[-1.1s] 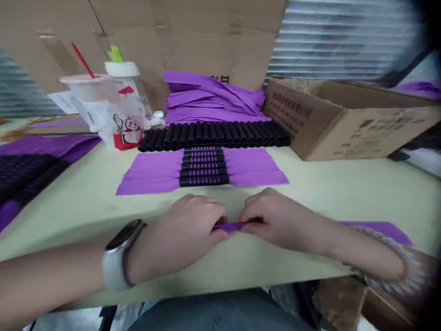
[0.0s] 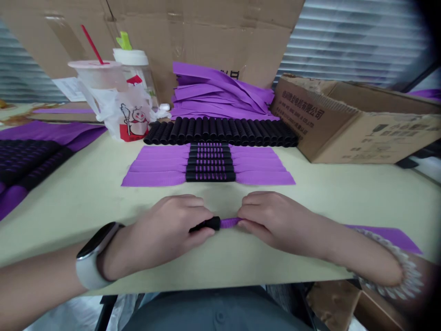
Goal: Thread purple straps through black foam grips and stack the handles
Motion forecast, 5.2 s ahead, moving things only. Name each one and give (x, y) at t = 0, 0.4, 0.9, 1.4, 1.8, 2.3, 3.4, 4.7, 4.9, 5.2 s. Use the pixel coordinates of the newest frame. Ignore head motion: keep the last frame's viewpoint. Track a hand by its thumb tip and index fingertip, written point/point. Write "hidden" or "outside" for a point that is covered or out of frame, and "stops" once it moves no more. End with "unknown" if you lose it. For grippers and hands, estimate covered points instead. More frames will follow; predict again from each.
black slotted foam grip: (203, 224) (205, 225) (207, 225) (208, 224) (210, 224) (213, 224) (214, 223) (212, 215) stops
purple woven strap: (233, 222) (233, 222) (236, 223) (244, 220) (245, 220) (245, 220) (249, 220) (256, 211) (257, 212) (253, 212)
left hand: (211, 229)/(209, 228) (209, 234)/(214, 217) (208, 229)/(214, 230) (207, 236)/(212, 219) (208, 227)/(209, 223) (207, 230)/(208, 225) (206, 225)/(208, 225) (195, 221)/(194, 218) stops
right hand: (239, 221)/(247, 229) (238, 221)/(240, 226) (237, 224)/(246, 231) (242, 220)/(241, 224) (245, 220)/(254, 231) (243, 218)/(248, 229) (253, 219)/(265, 232) (259, 212)/(260, 217) (261, 212)/(266, 220) (253, 213)/(249, 216)

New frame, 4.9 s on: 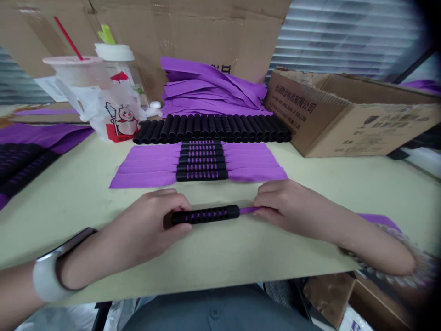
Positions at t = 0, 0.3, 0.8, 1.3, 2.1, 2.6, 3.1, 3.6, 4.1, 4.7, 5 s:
black slotted foam grip: (205, 215) (206, 215) (208, 216) (209, 216) (211, 214) (219, 212) (216, 199) (227, 176) (247, 156) (258, 147) (237, 163)
purple woven strap: (249, 210) (246, 210) (245, 211) (244, 211) (247, 210) (262, 211) (262, 205) (272, 181) (251, 156) (240, 146) (230, 163)
left hand: (187, 222)/(189, 218) (187, 221)/(189, 218) (189, 222)/(193, 218) (191, 222)/(195, 219) (191, 223)/(196, 215) (182, 218)/(181, 221) (173, 200)/(176, 203) (163, 177)/(164, 178) (134, 149)/(134, 152) (106, 133)/(108, 133) (146, 160)/(148, 134)
right hand: (254, 210)/(259, 217) (246, 211)/(242, 214) (244, 211)/(247, 220) (243, 209)/(247, 221) (245, 207)/(250, 221) (246, 217)/(238, 206) (241, 205)/(237, 198) (249, 184)/(246, 174) (270, 164)/(265, 156) (280, 156)/(280, 148) (258, 169)/(255, 162)

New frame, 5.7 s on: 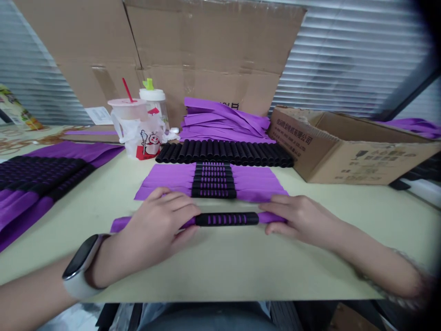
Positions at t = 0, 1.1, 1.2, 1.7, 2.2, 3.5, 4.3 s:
black slotted foam grip: (227, 219) (228, 229) (228, 230) (227, 230) (227, 233) (219, 165) (221, 203)
purple woven strap: (227, 219) (228, 229) (228, 230) (227, 230) (227, 233) (222, 165) (221, 203)
left hand: (196, 223)/(200, 219) (199, 278)/(199, 232) (199, 279)/(200, 230) (178, 275)/(175, 234) (196, 240)/(198, 234) (162, 158)/(160, 162) (146, 194)/(131, 209)
right hand: (264, 228)/(258, 212) (262, 275)/(256, 227) (263, 275)/(256, 228) (289, 273)/(290, 228) (265, 238)/(255, 228) (287, 168)/(292, 169) unknown

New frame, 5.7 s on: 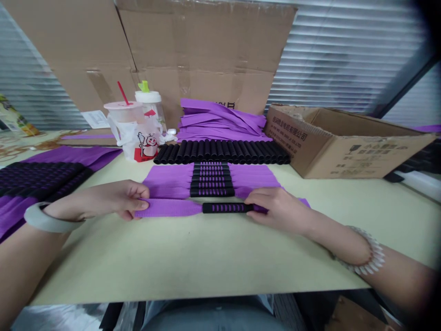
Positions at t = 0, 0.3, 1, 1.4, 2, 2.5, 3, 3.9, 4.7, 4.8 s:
black slotted foam grip: (228, 208) (234, 190) (221, 204) (218, 200) (214, 198) (199, 184) (220, 176) (216, 198) (213, 202) (213, 202)
purple woven strap: (225, 208) (228, 190) (221, 204) (218, 200) (211, 198) (203, 184) (221, 177) (216, 198) (212, 202) (212, 202)
left hand: (152, 207)/(139, 208) (151, 183)/(150, 170) (185, 205)/(187, 203) (190, 208)/(188, 194) (185, 204)/(187, 196) (174, 192)/(173, 182) (148, 179)/(140, 183) (136, 194)/(124, 198) (139, 202)/(133, 197) (139, 202)/(134, 197)
right hand: (250, 208)/(245, 207) (261, 193)/(255, 192) (252, 204)/(244, 205) (248, 203)/(240, 203) (249, 196)/(242, 194) (271, 178)/(272, 182) (290, 173)/(297, 178) (296, 196)/(305, 199) (286, 204)/(299, 202) (285, 204)/(299, 202)

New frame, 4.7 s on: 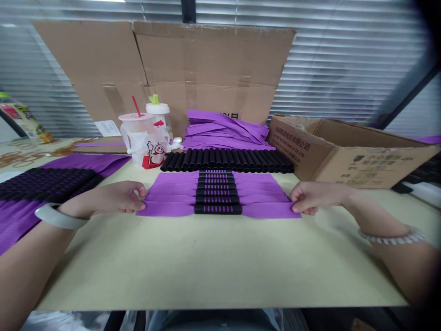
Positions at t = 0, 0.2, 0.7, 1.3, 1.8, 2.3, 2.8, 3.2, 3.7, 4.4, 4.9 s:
left hand: (146, 208)/(141, 203) (147, 208)/(142, 204) (155, 186)/(151, 187) (199, 223)/(192, 193) (199, 221)/(193, 193) (198, 222)/(192, 193) (198, 223)/(192, 193) (197, 222)/(191, 192) (196, 221)/(189, 191) (197, 213)/(204, 198) (195, 212)/(207, 198)
right hand: (292, 213)/(305, 212) (291, 213)/(304, 211) (291, 205)/(309, 207) (247, 214)/(238, 209) (243, 216)/(238, 213) (241, 215)/(236, 212) (240, 215)/(236, 213) (241, 215)/(237, 213) (251, 208)/(243, 202) (247, 213)/(238, 204) (245, 212)/(236, 206)

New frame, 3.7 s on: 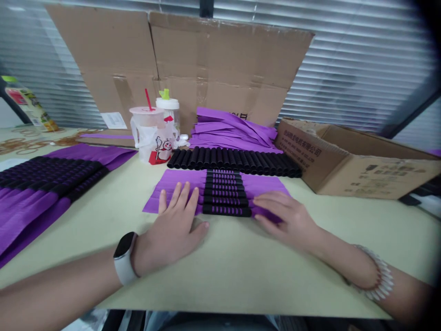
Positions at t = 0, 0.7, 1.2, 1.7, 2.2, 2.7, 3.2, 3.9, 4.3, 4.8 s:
left hand: (204, 221)/(197, 190) (205, 213)/(213, 197) (203, 211)/(215, 198) (203, 211)/(214, 197) (203, 211)/(211, 196) (203, 210)/(211, 195) (200, 208)/(204, 185) (197, 211)/(204, 187) (195, 210)/(199, 208) (196, 209)/(199, 208)
right hand: (262, 211)/(254, 205) (256, 216)/(247, 206) (254, 214)/(245, 208) (253, 214)/(244, 207) (253, 216)/(243, 205) (255, 216)/(243, 204) (258, 214)/(247, 200) (260, 220)/(248, 203) (259, 213)/(253, 212) (259, 212)/(253, 211)

